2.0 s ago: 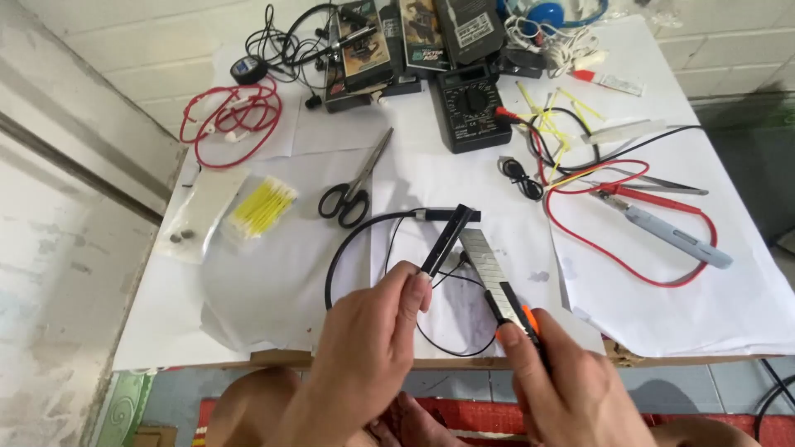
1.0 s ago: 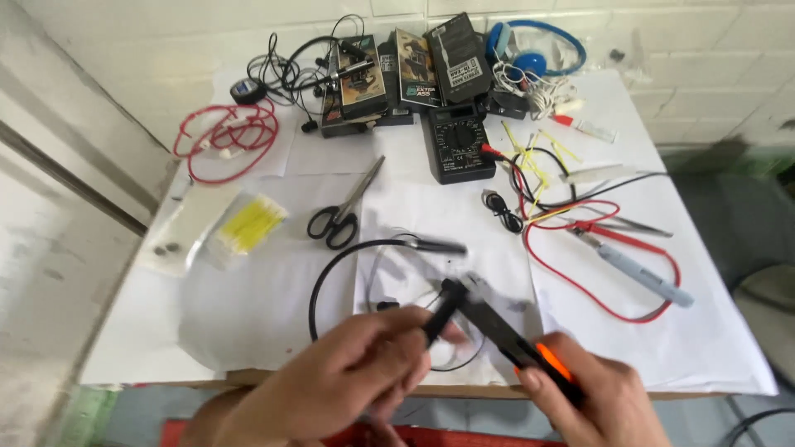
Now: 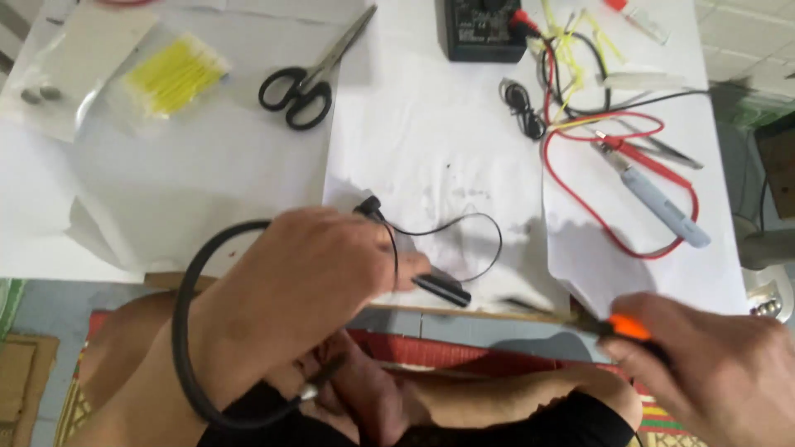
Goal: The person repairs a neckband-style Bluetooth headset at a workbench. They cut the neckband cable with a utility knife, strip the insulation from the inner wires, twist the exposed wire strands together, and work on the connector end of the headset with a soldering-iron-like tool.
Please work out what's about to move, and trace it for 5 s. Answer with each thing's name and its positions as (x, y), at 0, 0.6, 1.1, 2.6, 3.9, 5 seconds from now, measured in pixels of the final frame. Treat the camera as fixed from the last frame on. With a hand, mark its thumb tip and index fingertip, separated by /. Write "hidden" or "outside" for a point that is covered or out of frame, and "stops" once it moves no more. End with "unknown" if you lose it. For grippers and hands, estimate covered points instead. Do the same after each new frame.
black neckband headset: (181, 329) (203, 262) (182, 269) (270, 115) (240, 101) (421, 128)
orange and black utility knife: (625, 332) (575, 330) (570, 331) (553, 324) (530, 340) (642, 339)
left hand: (392, 285)/(407, 271) (381, 302)/(406, 289) (412, 309)/(407, 284) (373, 310)/(416, 303) unknown
right hand: (616, 343)/(626, 325) (565, 344)/(599, 321) (571, 344)/(598, 327) (549, 345)/(586, 325) (527, 361)/(568, 348) (605, 358)/(614, 328)

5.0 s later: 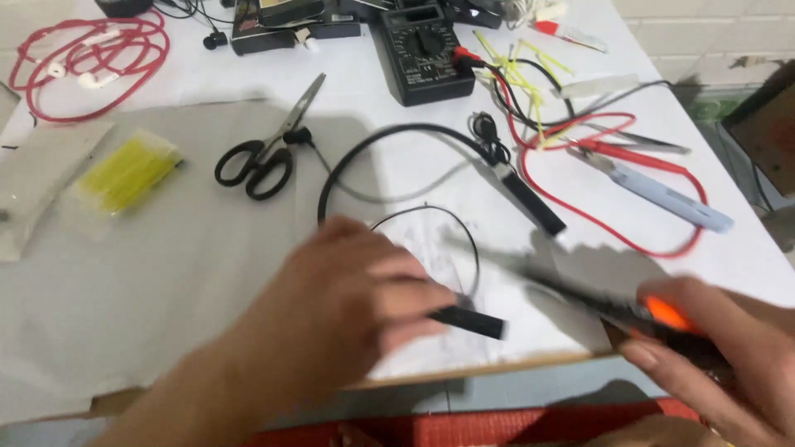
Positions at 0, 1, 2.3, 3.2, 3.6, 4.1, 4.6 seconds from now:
black neckband headset: (364, 144) (347, 103) (374, 96) (323, 134) (273, 170) (334, 126) (196, 302)
orange and black utility knife: (656, 323) (650, 353) (663, 380) (617, 363) (619, 365) (621, 375) (607, 373)
left hand: (434, 330)/(446, 303) (447, 348)/(462, 314) (447, 335)/(460, 307) (453, 346)/(472, 327) (452, 345)/(471, 329) (466, 352)/(474, 340) (424, 343)/(408, 322)
right hand: (623, 353)/(624, 317) (610, 377)/(636, 367) (617, 401)/(648, 378) (599, 378)/(636, 357) (599, 378)/(640, 371) (604, 373)/(643, 365) (622, 385)/(622, 364)

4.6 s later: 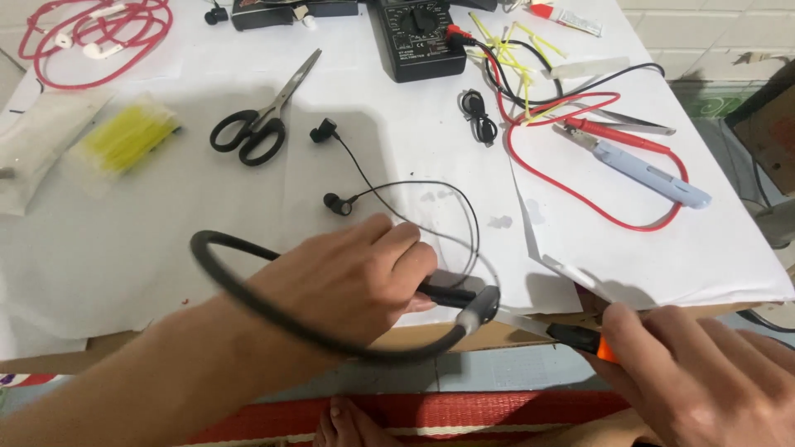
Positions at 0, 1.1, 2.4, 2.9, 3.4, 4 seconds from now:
black neckband headset: (206, 255) (209, 88) (228, 161) (206, 235) (254, 115) (242, 147)
orange and black utility knife: (602, 346) (676, 340) (695, 393) (659, 251) (595, 228) (591, 264)
left hand: (421, 304)/(406, 285) (404, 334)/(437, 331) (499, 379)/(451, 379) (466, 233)/(443, 247) (430, 233)/(410, 258) (433, 241)/(415, 255)
right hand: (617, 358)/(617, 336) (645, 341)/(696, 350) (656, 401)/(678, 399) (640, 260)/(708, 238) (579, 246)/(605, 221) (589, 288)/(628, 255)

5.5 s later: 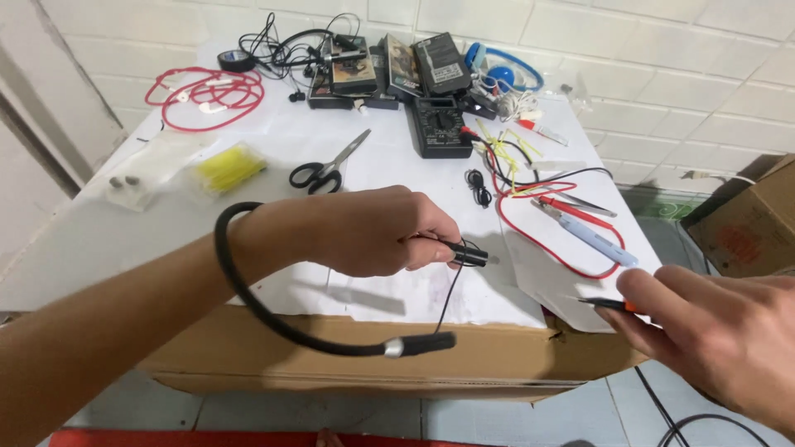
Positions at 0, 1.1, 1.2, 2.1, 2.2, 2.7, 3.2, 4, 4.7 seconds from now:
black neckband headset: (232, 276) (231, 295) (231, 294) (242, 300) (242, 293) (222, 308) (214, 304) (272, 291) (270, 273)
orange and black utility knife: (630, 307) (597, 294) (598, 295) (573, 307) (570, 308) (567, 292) (560, 295) (570, 251) (579, 217)
left hand: (439, 252)/(423, 272) (447, 254)/(428, 283) (446, 255)/(429, 283) (441, 261)/(428, 283) (436, 257)/(418, 282) (435, 269)/(439, 276) (438, 264)/(413, 281) (456, 233)/(460, 236) (449, 182)/(464, 165)
right hand: (622, 299)/(643, 307) (590, 298)/(623, 293) (591, 296)/(623, 289) (573, 322)/(589, 290) (608, 312)/(592, 275) (551, 302)/(582, 312) (577, 305)/(581, 266) (580, 259)/(580, 227) (571, 225)/(575, 178)

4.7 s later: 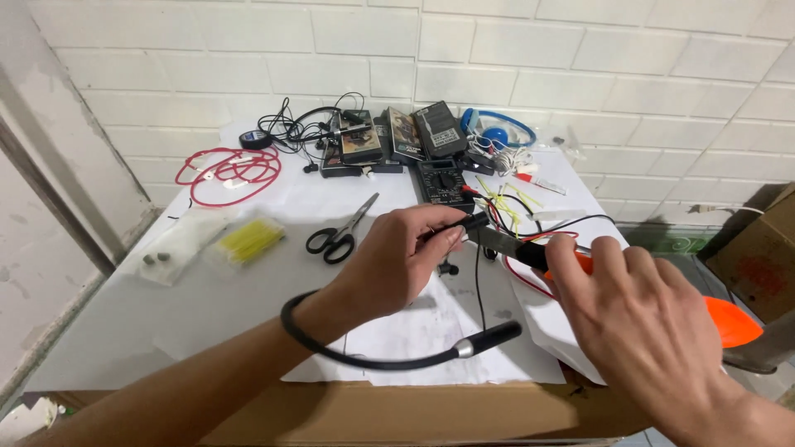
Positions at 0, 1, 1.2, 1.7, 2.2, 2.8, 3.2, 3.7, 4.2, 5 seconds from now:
black neckband headset: (298, 335) (280, 328) (288, 335) (250, 325) (266, 377) (288, 401) (271, 402) (278, 402) (258, 411) (240, 421)
orange and black utility knife: (581, 264) (573, 279) (570, 283) (585, 275) (709, 246) (694, 338) (686, 338) (605, 333) (608, 297) (569, 296)
left hand: (455, 242)/(468, 225) (459, 265)/(467, 262) (466, 270)/(442, 276) (470, 270)/(432, 285) (505, 299)/(522, 284) (537, 366)/(569, 340) (524, 358)/(555, 338) (509, 343)/(514, 338) (510, 338)/(511, 338) (472, 328)/(473, 329)
right hand: (576, 273)/(573, 229) (561, 292)/(579, 290) (549, 293)/(565, 298) (596, 279)/(593, 255) (637, 268)/(640, 266) (596, 382)/(581, 341) (596, 370)/(590, 368) (573, 350)/(573, 338) (561, 328)/(552, 320) (527, 325)/(525, 313)

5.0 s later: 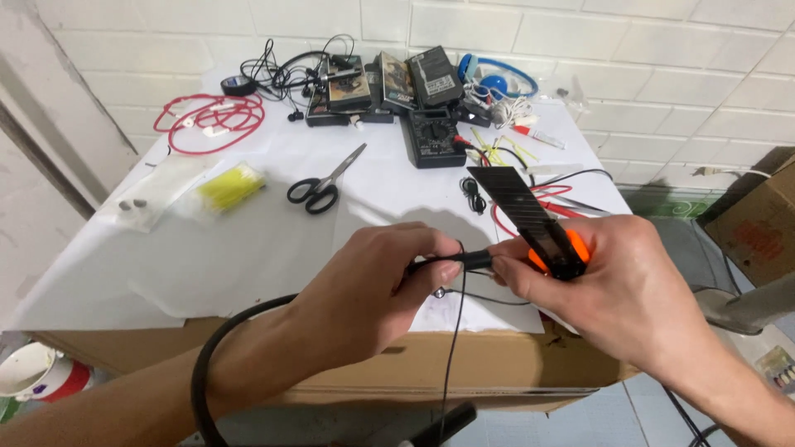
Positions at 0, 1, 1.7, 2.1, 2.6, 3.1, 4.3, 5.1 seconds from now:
black neckband headset: (202, 363) (195, 359) (193, 369) (191, 373) (187, 373) (180, 364) (172, 390) (167, 379)
orange and black utility knife: (553, 248) (543, 265) (566, 256) (568, 263) (546, 276) (563, 258) (539, 295) (595, 290)
left hand: (447, 278)/(448, 279) (446, 300)/(453, 300) (450, 293)/(456, 291) (457, 302)/(461, 303) (452, 304)/(459, 304) (444, 292)/(458, 287) (439, 308)/(440, 316) (443, 293)/(458, 286)
right hand: (507, 278)/(506, 266) (510, 306)/(502, 303) (511, 292)/(500, 288) (515, 300)/(504, 289) (502, 301)/(500, 288) (504, 294)/(493, 285) (501, 314)/(494, 284) (520, 311)/(519, 308)

